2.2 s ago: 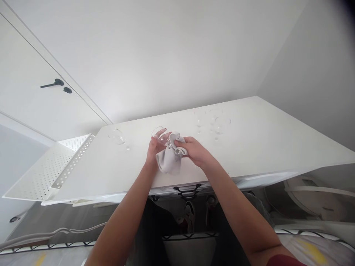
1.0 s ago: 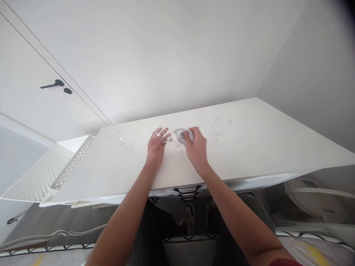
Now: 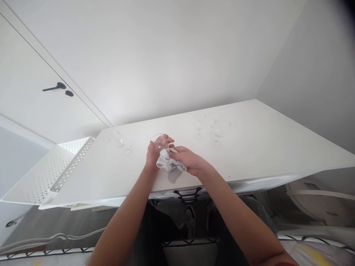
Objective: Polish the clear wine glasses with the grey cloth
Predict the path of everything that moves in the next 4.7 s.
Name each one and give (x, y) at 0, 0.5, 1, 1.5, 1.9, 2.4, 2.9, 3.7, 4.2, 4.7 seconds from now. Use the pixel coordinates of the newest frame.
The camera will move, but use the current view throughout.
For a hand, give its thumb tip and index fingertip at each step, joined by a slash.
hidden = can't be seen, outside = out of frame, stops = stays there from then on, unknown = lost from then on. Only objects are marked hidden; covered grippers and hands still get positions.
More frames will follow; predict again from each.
grey cloth: (171, 163) (169, 153) (188, 138) (185, 140) (187, 141) (188, 146) (189, 143) (190, 140) (183, 143) (177, 158)
clear wine glass: (161, 145) (165, 141) (160, 138) (165, 141) (164, 140) (168, 143) (169, 145) (166, 142) (163, 140) (164, 137)
left hand: (150, 140)/(165, 137) (159, 141)/(169, 136) (153, 140)/(157, 131) (163, 146)/(163, 134) (162, 146)/(158, 133) (168, 150)/(166, 136) (174, 154)/(168, 138) (168, 151)/(166, 136) (157, 143)/(162, 133) (165, 141)/(163, 133)
right hand: (164, 152)/(165, 158) (170, 151)/(171, 153) (194, 132)/(190, 134) (188, 136)/(186, 135) (189, 134)/(188, 134) (184, 137)/(188, 141) (191, 134)/(188, 137) (185, 137)/(186, 141) (179, 139)/(181, 143) (179, 156)/(169, 149)

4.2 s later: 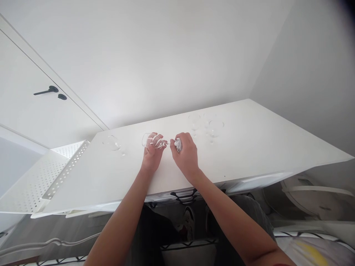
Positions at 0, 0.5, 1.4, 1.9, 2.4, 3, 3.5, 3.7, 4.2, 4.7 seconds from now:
grey cloth: (177, 145) (172, 159) (173, 163) hidden hidden (178, 174) (165, 178) (168, 185) (164, 147) (172, 144)
clear wine glass: (157, 142) (158, 140) (170, 143) (192, 137) (199, 131) stops
clear wine glass: (114, 145) (114, 145) (114, 145) (114, 145) (114, 145) (114, 145) (114, 145) (113, 145) (139, 138) (153, 145)
left hand: (151, 145)/(156, 135) (159, 143)/(158, 135) (171, 149)/(171, 139) (163, 142)/(170, 135) (159, 140)/(169, 138) (154, 144)/(160, 146) (108, 156)/(118, 152) (105, 152)/(117, 146) (133, 141)/(137, 138) (145, 143)/(154, 142)
right hand: (173, 141)/(175, 145) (174, 158)/(164, 151) (177, 166)/(174, 163) (191, 161)/(190, 156) (197, 158)/(195, 154) (183, 175)/(184, 179) (155, 178)/(166, 183) (154, 170)/(168, 180) (165, 144)/(167, 142) (176, 137)/(177, 141)

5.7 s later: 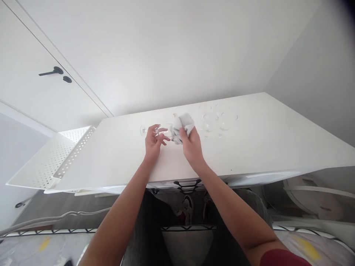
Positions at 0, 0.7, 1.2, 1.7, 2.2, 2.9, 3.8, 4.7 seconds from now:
grey cloth: (183, 127) (171, 136) (171, 138) (170, 140) (173, 139) (175, 138) (186, 131) (196, 120)
clear wine glass: (162, 132) (162, 133) (163, 132) (163, 135) (165, 135) (166, 134) (174, 132) (180, 132)
left hand: (163, 134)/(160, 127) (160, 136)/(164, 129) (161, 134)/(165, 127) (161, 134)/(165, 130) (162, 134)/(167, 130) (161, 134)/(167, 127) (169, 145)/(158, 121) (174, 147)/(174, 153)
right hand: (182, 129)/(181, 123) (173, 147)/(172, 122) (175, 143)/(176, 125) (174, 146)/(169, 126) (176, 146)/(169, 128) (179, 143)/(172, 125) (181, 136)/(178, 129) (192, 131)/(188, 112)

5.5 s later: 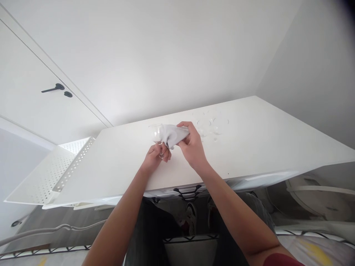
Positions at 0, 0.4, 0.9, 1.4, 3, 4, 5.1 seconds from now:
grey cloth: (174, 134) (180, 150) (170, 146) (169, 152) (165, 146) (164, 163) (166, 149)
clear wine glass: (161, 136) (169, 139) (164, 140) (168, 148) (161, 133) (150, 147) (147, 144)
left hand: (160, 144)/(164, 155) (166, 152)/(168, 164) (163, 150)/(165, 162) (162, 158)/(162, 169) unknown
right hand: (178, 142)/(178, 130) (177, 132)/(176, 135) (171, 139)/(166, 135) (164, 155)/(161, 139) (163, 144)/(164, 139) (155, 153)/(155, 162) (167, 147)/(166, 143)

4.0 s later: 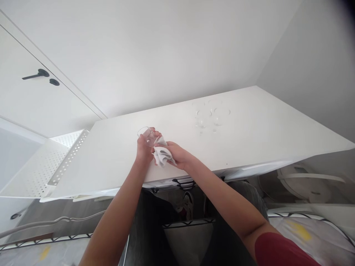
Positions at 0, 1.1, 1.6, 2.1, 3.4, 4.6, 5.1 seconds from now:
grey cloth: (163, 154) (165, 140) (158, 149) (157, 152) (162, 148) (172, 144) (178, 138)
clear wine glass: (149, 138) (146, 135) (140, 136) (142, 136) (145, 136) (156, 136) (172, 125)
left hand: (141, 133)/(153, 132) (141, 132)/(145, 131) (132, 131)/(140, 130) (130, 131)/(141, 129) (138, 136)/(141, 128) (169, 142)/(169, 141) (170, 142)/(174, 136)
right hand: (153, 145)/(153, 154) (166, 138)/(165, 135) (163, 138)/(161, 139) (162, 139)/(157, 145) (169, 139)/(172, 140) (165, 143)/(164, 137) (174, 133)/(174, 131)

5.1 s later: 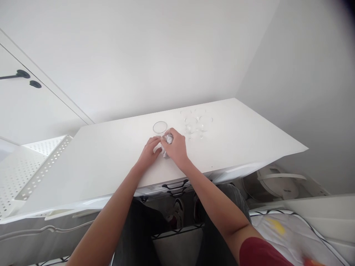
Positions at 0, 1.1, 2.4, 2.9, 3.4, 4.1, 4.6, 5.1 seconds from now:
grey cloth: (168, 143) (206, 156) (208, 222) (204, 211) (183, 207) (179, 219) (180, 225) (176, 204)
clear wine glass: (161, 132) (209, 134) (213, 136) stops
white drawer with black handle: (175, 186) (175, 186) (175, 186) (175, 185) (174, 187) (179, 194) (179, 197) (175, 186)
left hand: (160, 148)/(164, 142) (164, 162)/(164, 150) (178, 198)/(171, 187) (173, 191)/(173, 194) (170, 196)/(172, 189) (148, 163)/(149, 168) (142, 162)/(143, 168) (147, 164)/(147, 169)
right hand: (164, 139)/(163, 137) (206, 146)/(205, 145) (207, 209)/(205, 209) (203, 204)/(201, 204) (180, 201)/(176, 190) (178, 208)/(177, 209) (178, 211)/(176, 210) (175, 192)/(173, 192)

